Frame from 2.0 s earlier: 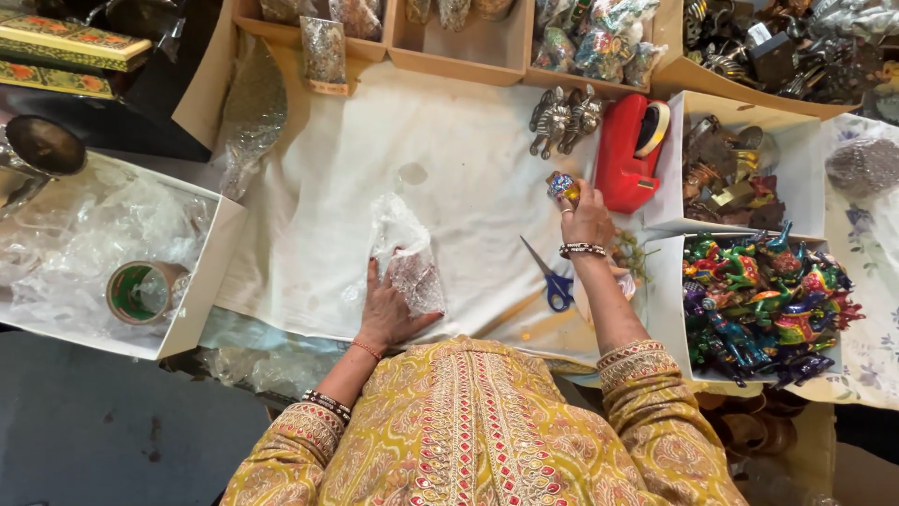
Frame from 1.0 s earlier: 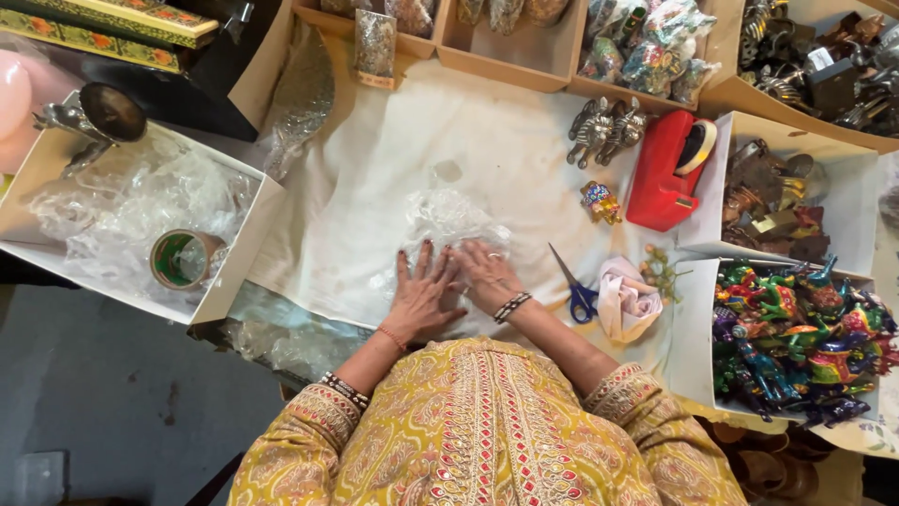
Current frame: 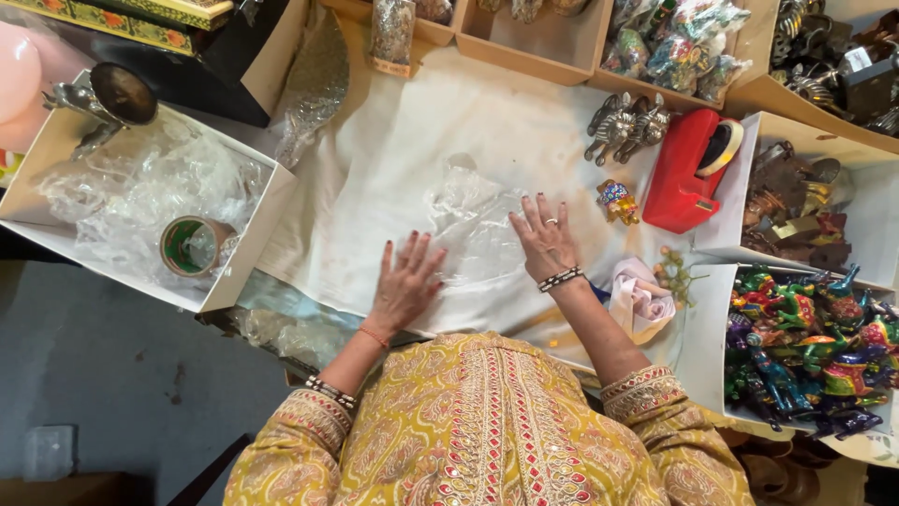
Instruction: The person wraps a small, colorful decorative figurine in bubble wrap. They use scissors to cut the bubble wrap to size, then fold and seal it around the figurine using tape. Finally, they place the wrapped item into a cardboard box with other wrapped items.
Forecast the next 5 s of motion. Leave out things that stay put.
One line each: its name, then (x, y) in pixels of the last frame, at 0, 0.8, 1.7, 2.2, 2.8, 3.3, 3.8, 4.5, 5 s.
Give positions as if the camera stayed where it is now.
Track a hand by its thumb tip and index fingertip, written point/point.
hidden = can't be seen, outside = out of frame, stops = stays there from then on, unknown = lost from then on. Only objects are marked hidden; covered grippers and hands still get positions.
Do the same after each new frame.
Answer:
clear bubble wrap sheet: (471, 236) (477, 239) (469, 239) (477, 232) (472, 237) (473, 236) (472, 230) (455, 233) (482, 216)
left hand: (437, 279)/(439, 248) (433, 254)/(428, 240) (410, 203)/(412, 203) (481, 265)/(481, 224) (446, 261)/(445, 227) (451, 285)/(447, 253) (441, 287)/(447, 271) (505, 226)/(501, 218) (473, 270)/(468, 243)
right hand: (531, 247)/(511, 216) (475, 288)/(489, 235) (476, 287)/(487, 237) (476, 284)/(487, 231) (474, 285)/(488, 232) (476, 282)/(488, 232) (492, 300)/(491, 253) (500, 254)/(484, 251) (528, 236)/(522, 233)

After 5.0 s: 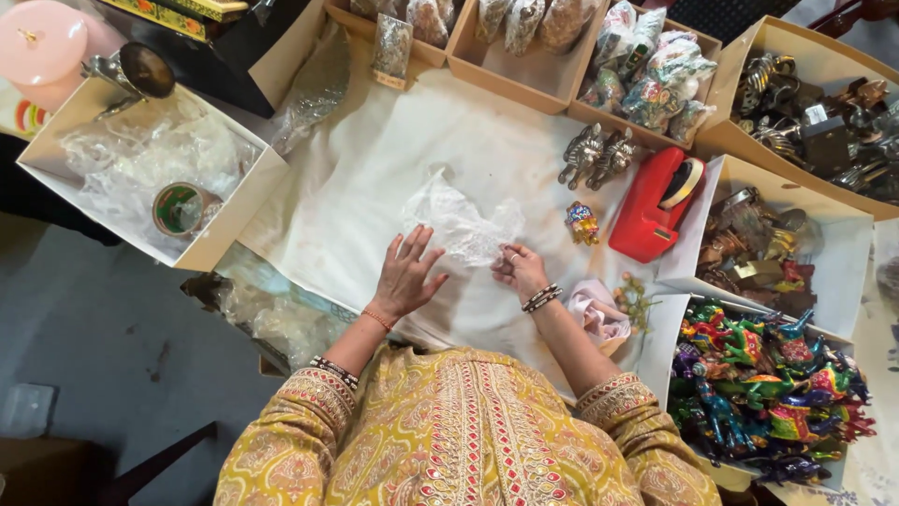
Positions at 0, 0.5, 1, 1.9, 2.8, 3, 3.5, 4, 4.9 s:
clear bubble wrap sheet: (461, 225) (451, 229) (439, 237) (435, 245) (438, 240) (431, 245) (448, 235) (463, 229) (463, 230)
left hand: (443, 274)/(441, 247) (439, 277)/(437, 260) (459, 276)/(463, 271) (450, 275)/(450, 231) (454, 286)/(451, 229) (448, 284)/(447, 232) (462, 269)/(452, 225) (466, 273)/(466, 237) (499, 230)/(514, 205)
right hand: (506, 251)/(501, 248) (501, 245)/(512, 229) (486, 238)/(487, 234) (486, 240)/(499, 220) (489, 231)/(495, 219) (435, 268)/(435, 255) (477, 277)/(476, 244) (472, 273)/(480, 231) (481, 274)/(492, 235)

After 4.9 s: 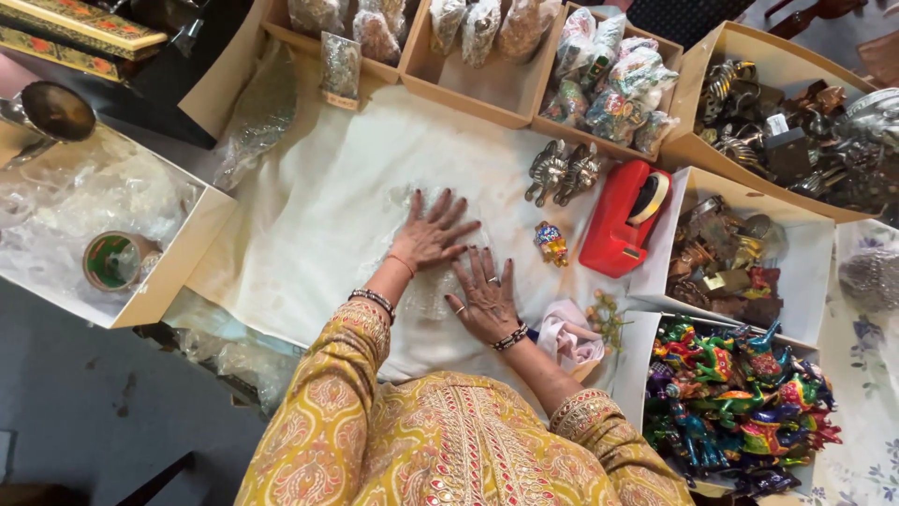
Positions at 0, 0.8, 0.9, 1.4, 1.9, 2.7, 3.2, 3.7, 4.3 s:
small colorful figurine: (551, 243) (551, 243) (551, 243) (549, 233) (434, 245) (439, 257) (442, 257) (439, 261) (446, 253)
left hand: (465, 250)/(479, 223) (450, 289)/(454, 253) (450, 290)/(454, 253) (451, 291)/(452, 254) (450, 296)/(447, 257) (435, 288)/(421, 240) (422, 214)/(412, 182) (448, 213)/(442, 205) (438, 279)/(450, 269)
right hand: (449, 298)/(457, 258) (452, 294)/(459, 256) (457, 291)/(461, 254) (547, 234)/(566, 222) (448, 261)/(445, 233) (449, 280)/(447, 251) (465, 276)/(452, 247) (469, 281)/(448, 250) (459, 278)/(470, 237)

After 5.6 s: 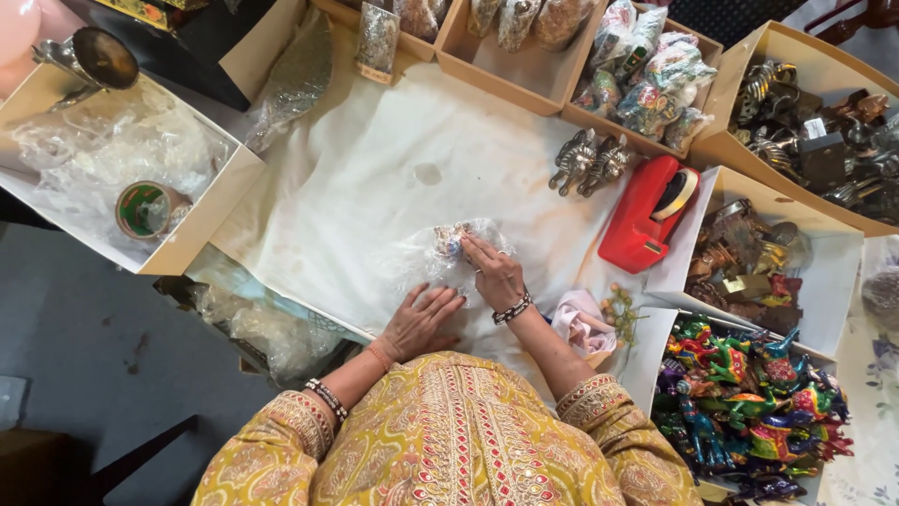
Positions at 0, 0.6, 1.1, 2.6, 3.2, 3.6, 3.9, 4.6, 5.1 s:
small colorful figurine: (451, 242) (456, 242) (470, 247) hidden hidden hidden hidden (451, 230) (458, 240)
clear bubble wrap sheet: (444, 259) (448, 247) (462, 246) (457, 242) (465, 236) (470, 232) (468, 233) (451, 233) (450, 233)
left hand: (458, 339)/(459, 300) (456, 256)/(457, 242) (466, 230)/(459, 231) (463, 252)/(463, 245) (457, 243)/(458, 242) (455, 236)/(454, 233) (458, 242)/(453, 230) (454, 244)/(443, 233) (435, 242)/(437, 239)
right hand: (482, 262)/(461, 239) (469, 261)/(459, 242) (492, 243)/(500, 223) (477, 261)/(466, 243) (466, 266)/(461, 247) (473, 263)/(463, 244) (475, 266)/(465, 252) (482, 255)/(484, 241) (479, 251)/(474, 241)

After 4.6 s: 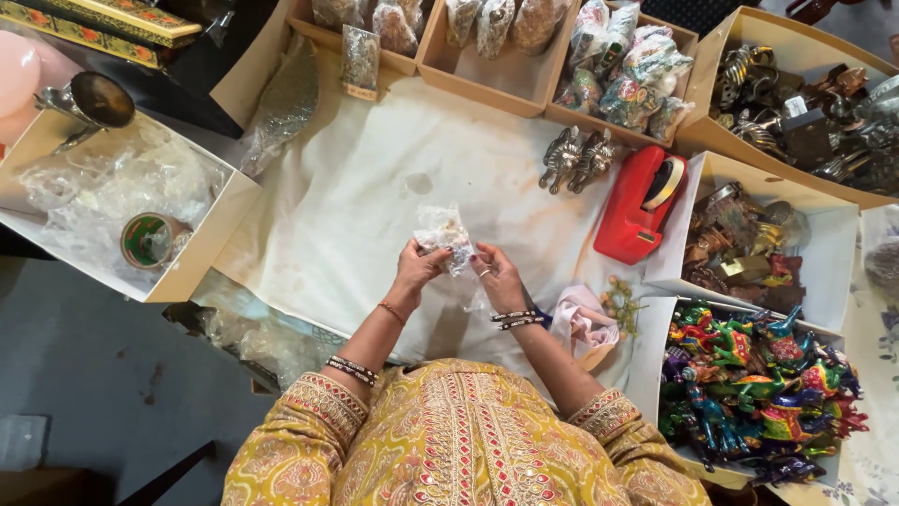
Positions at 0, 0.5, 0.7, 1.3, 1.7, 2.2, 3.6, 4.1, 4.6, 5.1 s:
small colorful figurine: (444, 236) (451, 245) (451, 253) (457, 252) (461, 250) (467, 250) (483, 250) stops
clear bubble wrap sheet: (444, 239) (442, 239) (441, 249) (448, 249) (457, 251) (458, 249) (498, 249) stops
strip of clear tape: hidden hidden hidden hidden hidden hidden hidden (659, 224) (664, 223) (651, 244)
left hand: (447, 249)/(436, 239) (426, 249)/(429, 246) (437, 250)/(444, 250) (447, 264)/(447, 257) (440, 249)/(430, 220) (460, 283)/(470, 246) (469, 281)/(478, 255) stops
right hand: (476, 258)/(478, 244) (472, 255)/(467, 245) (469, 257)/(463, 245) (472, 258)/(470, 241) (475, 261)/(472, 239) (479, 257)/(476, 239) (656, 237)/(667, 230) (655, 226)/(657, 231) (667, 235)/(662, 238) (646, 252)/(645, 257)

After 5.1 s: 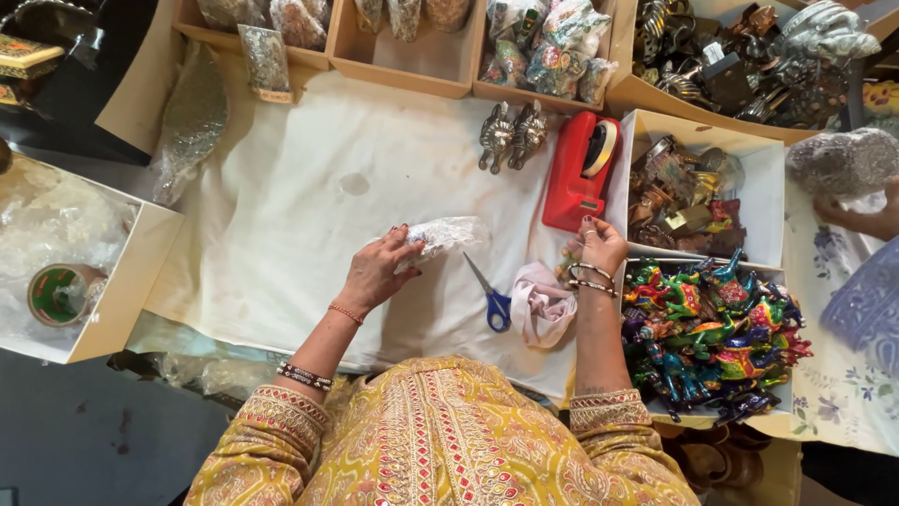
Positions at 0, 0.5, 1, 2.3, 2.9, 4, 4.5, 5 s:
small colorful figurine: (427, 240) (425, 241) (423, 242) (423, 242) (424, 230) (412, 255) stops
clear bubble wrap sheet: (442, 236) (440, 237) (437, 238) (437, 238) (432, 221) (411, 246) (410, 249) (412, 256)
strip of clear tape: (590, 208) (586, 211) (567, 225) (425, 251) hidden hidden hidden hidden
left hand: (417, 274)/(421, 245) (417, 275)/(421, 247) (414, 276)/(418, 246) (412, 275)/(416, 250) (421, 268)/(416, 237) (405, 255)/(409, 252) (406, 256)/(411, 249) (415, 273)/(414, 250)
right hand: (587, 217)/(587, 222) (583, 214)/(583, 221) (563, 226)/(567, 233) (424, 251)/(436, 265) (442, 242)/(433, 255) (429, 275)/(425, 274) (420, 265)/(415, 225) (420, 247)/(415, 242)

